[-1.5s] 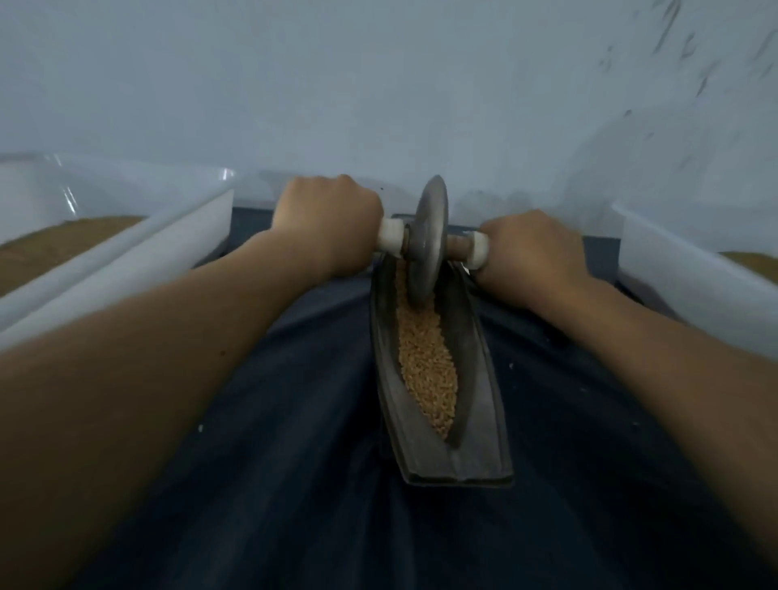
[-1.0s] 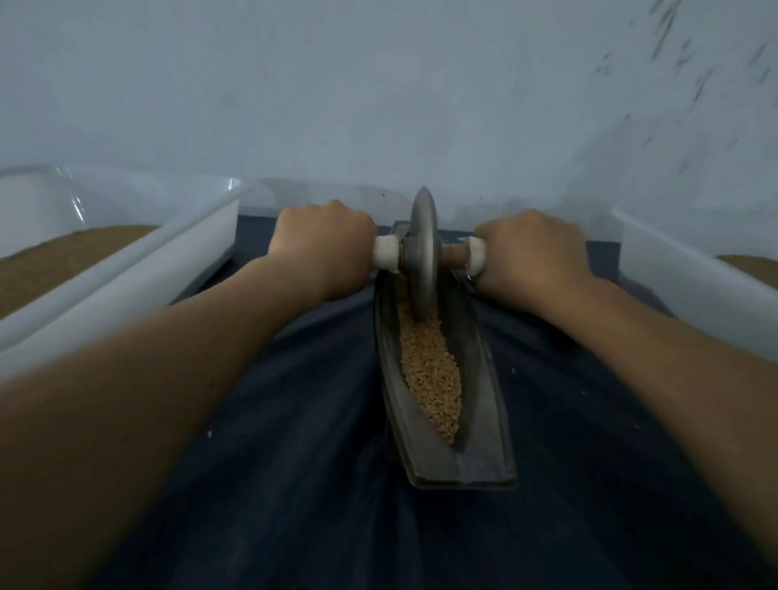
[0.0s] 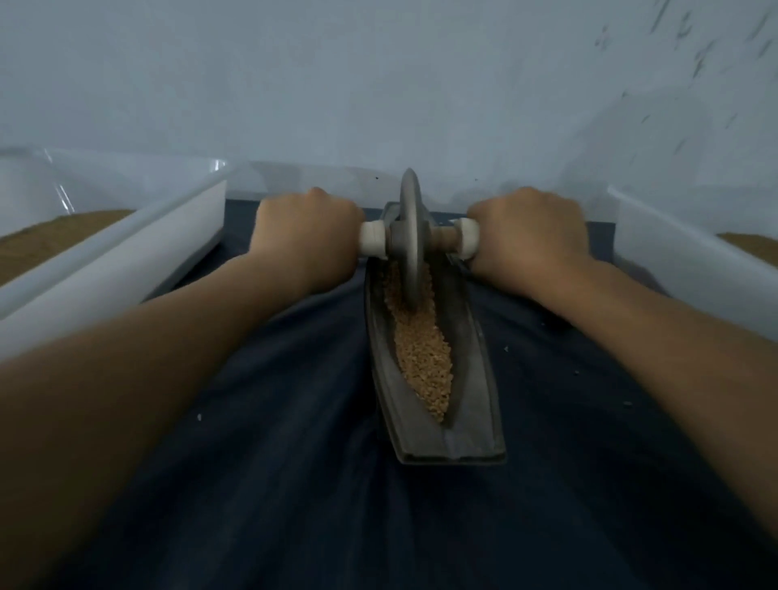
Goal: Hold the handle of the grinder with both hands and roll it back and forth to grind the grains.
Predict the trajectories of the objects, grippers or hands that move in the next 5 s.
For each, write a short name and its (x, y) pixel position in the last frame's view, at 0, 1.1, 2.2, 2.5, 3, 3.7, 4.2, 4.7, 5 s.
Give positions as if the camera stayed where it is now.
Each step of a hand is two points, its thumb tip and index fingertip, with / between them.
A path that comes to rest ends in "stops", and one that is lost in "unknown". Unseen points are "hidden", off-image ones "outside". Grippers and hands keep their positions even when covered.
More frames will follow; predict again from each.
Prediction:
metal grinding wheel with handles: (411, 238) (422, 235) (423, 252) (418, 255) (415, 267) (396, 237) (426, 234) (421, 232) (418, 275)
left hand: (351, 242)/(344, 239) (348, 223)/(350, 223) (352, 253)/(353, 243) (348, 266)/(338, 254) (339, 279)/(326, 275) (339, 254)/(334, 255) (348, 220)/(347, 217) (351, 227)/(349, 224) (342, 277)/(331, 275)
right hand: (467, 253)/(480, 247) (469, 253)/(486, 258) (482, 264)/(498, 263) (470, 258)/(491, 254) (483, 266)/(506, 261) (474, 244)/(481, 242) (463, 254)/(482, 256) (468, 258)/(484, 257) (497, 281)/(515, 278)

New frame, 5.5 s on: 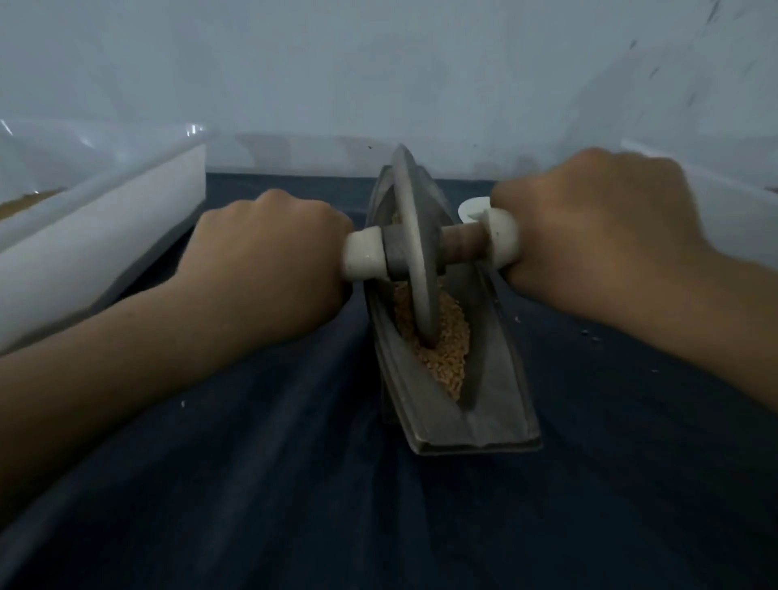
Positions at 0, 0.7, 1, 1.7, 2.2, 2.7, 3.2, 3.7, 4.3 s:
metal grinding wheel with handles: (416, 246) (418, 191) (432, 250) (415, 213) (418, 232) (422, 233) (436, 243) (428, 241) (430, 225)
left hand: (334, 253)/(322, 247) (345, 190)/(338, 184) (328, 262)/(312, 250) (333, 212)/(323, 214) (342, 231)/(328, 230) (334, 238)/(323, 232) (327, 239)/(323, 235) (312, 252)/(314, 243) (326, 222)/(329, 221)
right hand: (501, 241)/(525, 235) (470, 213)/(487, 209) (519, 258)/(540, 246) (492, 228)/(503, 221) (507, 234)/(517, 230) (504, 251)/(524, 240) (509, 252)/(532, 243) (508, 248)/(530, 242) (501, 241)/(512, 235)

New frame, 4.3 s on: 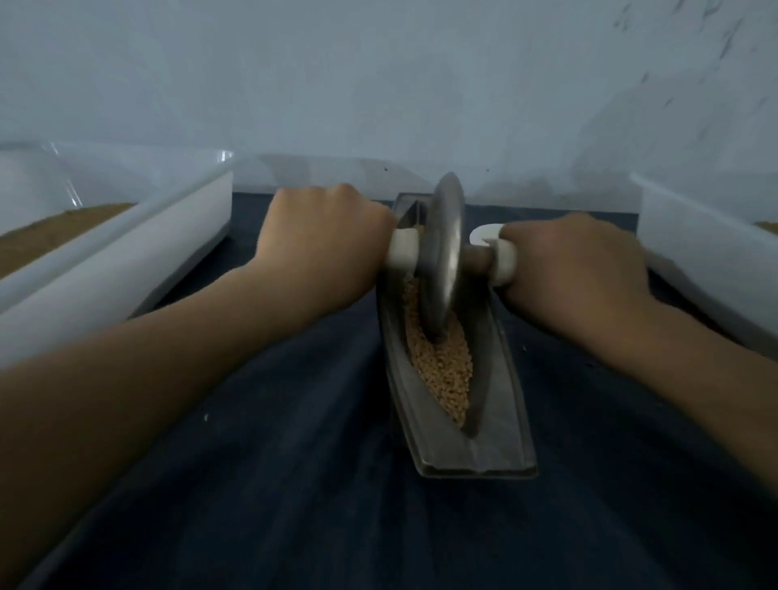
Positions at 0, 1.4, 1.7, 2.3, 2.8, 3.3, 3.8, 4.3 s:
metal grinding wheel with handles: (442, 254) (442, 275) (425, 218) (431, 228) (435, 230) (435, 227) (442, 232) (437, 227)
left hand: (344, 248)/(347, 248) (342, 277)/(334, 274) (355, 223)/(350, 221) (359, 239)/(354, 233) (358, 222)/(358, 219) (357, 222)/(357, 223) (364, 209)/(368, 208) (367, 228)/(364, 225)
right hand: (510, 272)/(521, 267) (524, 298)/(552, 289) (493, 229)/(501, 226) (493, 245)/(506, 243) (485, 242)/(506, 245) (488, 245)/(508, 249) (489, 243)/(501, 250) (488, 245)/(506, 245)

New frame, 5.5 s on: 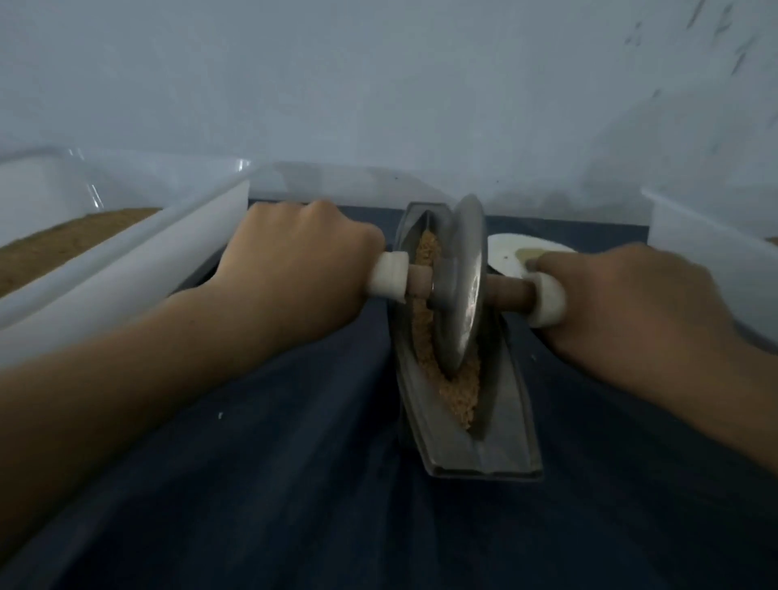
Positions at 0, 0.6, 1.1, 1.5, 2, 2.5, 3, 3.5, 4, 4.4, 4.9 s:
metal grinding wheel with handles: (461, 286) (465, 290) (448, 280) (452, 273) (441, 253) (450, 262) (444, 247) (432, 248) (446, 231) stops
left hand: (340, 270)/(342, 263) (335, 277)/(327, 269) (352, 293)/(335, 279) (357, 266)/(351, 258) (361, 258)/(350, 258) (369, 252)/(358, 249) (371, 252)/(361, 249) (367, 257)/(355, 256) (375, 230)/(370, 226) (373, 237)/(367, 230) (373, 227)/(368, 227)
right hand: (529, 300)/(546, 293) (530, 304)/(546, 293) (532, 298)/(544, 286) (530, 294)/(550, 285) (510, 270)/(525, 265) (513, 273)/(526, 266) (513, 270)/(520, 266) (502, 252)/(508, 245) (498, 258)/(506, 253) (495, 246)/(502, 239) (500, 252)/(506, 247)

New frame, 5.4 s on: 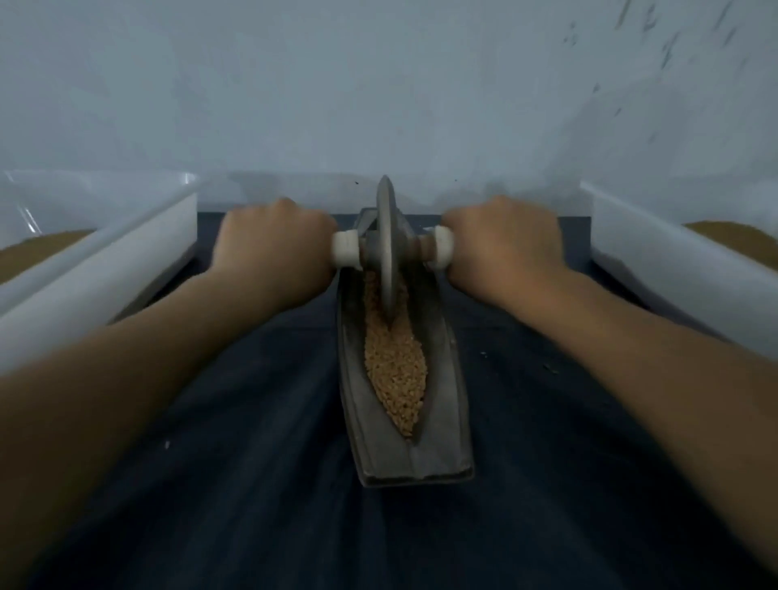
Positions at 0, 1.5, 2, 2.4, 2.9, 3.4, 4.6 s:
metal grinding wheel with handles: (388, 248) (402, 268) (402, 273) (397, 291) (400, 300) (398, 289) (401, 282)
left hand: (326, 250)/(317, 247) (318, 269)/(316, 266) (306, 267)/(309, 264) (305, 303)/(302, 291) (304, 313)/(302, 301) (303, 305)/(303, 297) (322, 279)/(321, 272)
right hand: (454, 255)/(454, 249) (463, 280)/(472, 274) (464, 279)/(475, 274) (484, 291)/(492, 283) (483, 295)/(494, 295) (473, 297)/(488, 290) (460, 281)/(472, 280)

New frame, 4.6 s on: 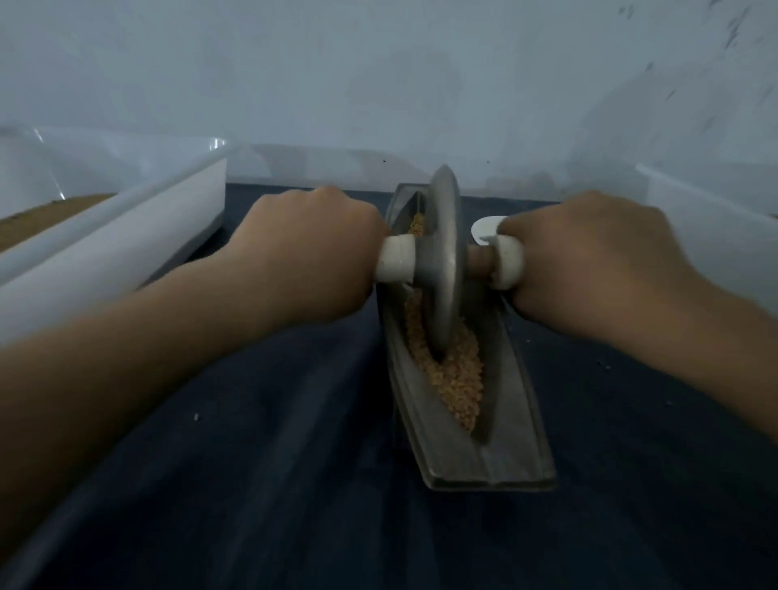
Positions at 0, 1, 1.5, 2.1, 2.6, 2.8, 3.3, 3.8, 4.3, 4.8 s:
metal grinding wheel with handles: (442, 260) (441, 269) (444, 268) (434, 229) (435, 240) (431, 223) (435, 230) (424, 218) (442, 225) (434, 215)
left hand: (356, 253)/(356, 246) (352, 263)/(349, 256) (343, 268)/(340, 262) (355, 225)/(358, 222) (356, 224)/(358, 219) (361, 232)/(363, 226) (359, 232)/(359, 224) (353, 234)/(352, 226) (360, 206)/(364, 203) (355, 219)/(361, 208)
right hand: (507, 262)/(521, 261) (507, 272)/(522, 266) (515, 267)/(517, 256) (493, 238)/(499, 231) (497, 241)/(502, 230) (490, 241)/(496, 228) (491, 245)/(503, 234) (493, 237)/(493, 225) (493, 244)/(496, 235) (494, 241)/(499, 232)

